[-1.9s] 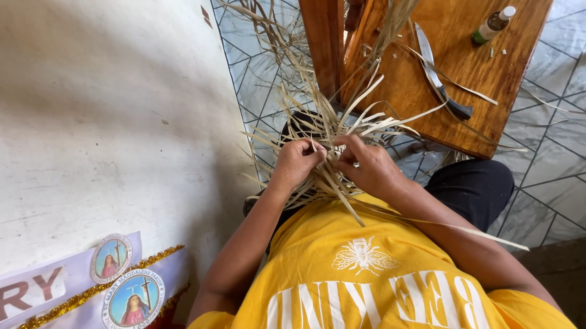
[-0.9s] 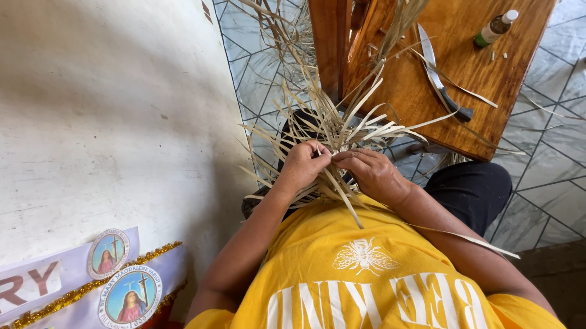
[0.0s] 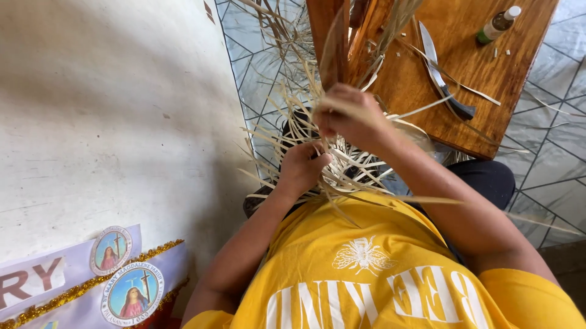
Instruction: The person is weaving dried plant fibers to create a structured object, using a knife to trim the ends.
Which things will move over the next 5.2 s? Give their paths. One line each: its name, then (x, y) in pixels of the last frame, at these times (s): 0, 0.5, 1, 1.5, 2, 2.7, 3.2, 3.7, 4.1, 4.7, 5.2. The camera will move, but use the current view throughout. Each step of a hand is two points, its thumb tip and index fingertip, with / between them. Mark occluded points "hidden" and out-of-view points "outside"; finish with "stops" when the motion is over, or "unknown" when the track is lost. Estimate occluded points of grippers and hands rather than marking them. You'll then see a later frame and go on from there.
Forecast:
partly woven dried plant fiber basket: (337, 163) (330, 162) (332, 162) (328, 166) (324, 169) (322, 173) (320, 166) (329, 165) (331, 167) (327, 165) (323, 155)
left hand: (324, 154)/(324, 159) (324, 160)/(315, 156) (330, 171)/(315, 173) (312, 153)/(313, 176) (320, 178)/(306, 153) (320, 187)/(304, 164) (305, 152)/(308, 162) (327, 152)/(316, 166) (323, 155)/(318, 169) (326, 152)/(323, 155) (311, 137)/(312, 145)
right hand: (319, 117)/(321, 118) (279, 102)/(279, 105) (271, 100)/(267, 97) (312, 136)/(307, 135) (280, 151)/(292, 148) (271, 170)/(277, 166) (311, 157)/(313, 153) (322, 209)/(319, 201) (368, 189)/(368, 185) (332, 178)/(341, 176) (325, 206)/(344, 183)

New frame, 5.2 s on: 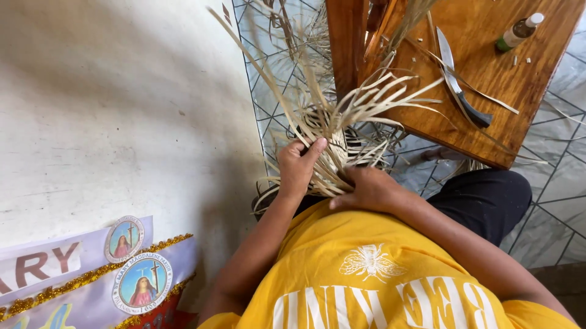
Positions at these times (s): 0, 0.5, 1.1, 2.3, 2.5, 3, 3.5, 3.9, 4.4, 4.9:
partly woven dried plant fiber basket: (331, 157) (328, 169) (331, 168) (333, 168) (325, 165) (326, 169) (328, 174) (331, 176) stops
left hand: (321, 138)/(321, 147) (285, 175)/(288, 170) (293, 169)/(287, 164) (329, 161)/(327, 167) (319, 162)/(307, 171) (314, 157)/(314, 157) (320, 159)/(322, 160) (328, 162)/(327, 165) (328, 160)/(328, 167) (322, 154)/(321, 176)
right hand: (332, 208)/(351, 186) (331, 209)/(344, 197) (342, 201)/(354, 189) (353, 179)/(354, 174) (361, 186)/(360, 174) (354, 175)/(350, 161) (322, 147)/(319, 146) (323, 155)/(317, 156) (322, 149)/(326, 152) (333, 164)/(331, 160)

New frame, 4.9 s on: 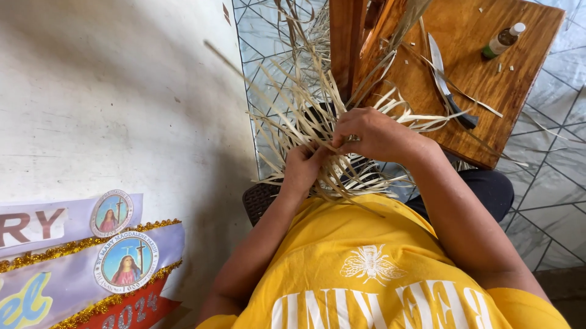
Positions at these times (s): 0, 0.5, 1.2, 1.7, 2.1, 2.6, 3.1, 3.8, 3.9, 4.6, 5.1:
partly woven dried plant fiber basket: (336, 164) (342, 160) (339, 163) (353, 161) (349, 162) (343, 160) (343, 164) stops
left hand: (328, 141)/(326, 164) (346, 184)/(340, 189) (353, 198)/(351, 181) (348, 176)/(347, 153) (354, 158)/(341, 168) (321, 141)/(330, 147) (343, 155)/(340, 163) (316, 154)/(326, 147) (322, 153)/(329, 149) (310, 124)/(316, 116) (283, 103)/(283, 101)
right hand: (338, 151)/(336, 147) (364, 169)/(362, 165) (376, 180)/(372, 171) (365, 158)/(367, 152) (351, 154)/(356, 147) (355, 148)/(353, 142) (349, 152)/(346, 144) (342, 155)/(343, 147) (340, 155)/(342, 147) (346, 148)/(351, 144) (349, 150)/(352, 148)

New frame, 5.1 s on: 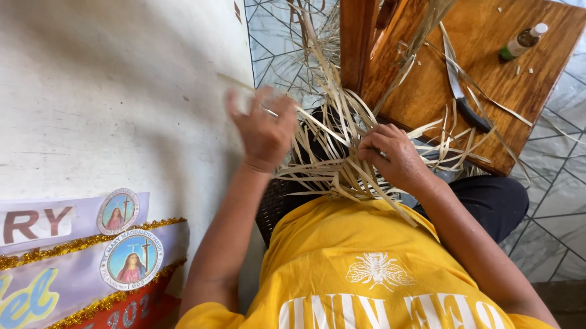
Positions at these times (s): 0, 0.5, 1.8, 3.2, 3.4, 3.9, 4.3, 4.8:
left hand: (290, 103)/(290, 101) (347, 155)/(343, 157) (351, 163)/(340, 165) (345, 162)/(338, 167) (345, 160)/(340, 164) (338, 155)/(333, 159) (346, 161)/(325, 173) (345, 160)/(328, 171)
right hand: (356, 153)/(360, 151) (354, 150)/(358, 143) (385, 165)/(389, 160) (349, 163)/(351, 157) (355, 166)/(358, 166) (356, 170)/(355, 170) (348, 156)/(349, 154) (358, 173)/(360, 174)

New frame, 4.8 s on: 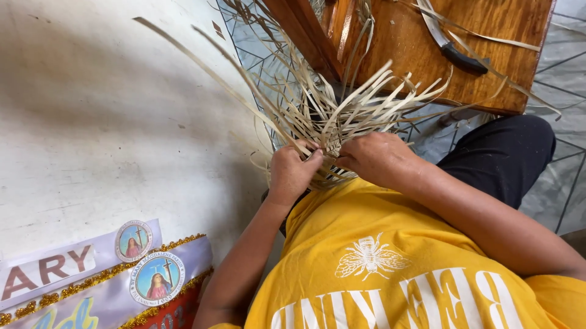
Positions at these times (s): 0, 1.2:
right hand: (341, 159)/(347, 159) (334, 147)/(334, 151)

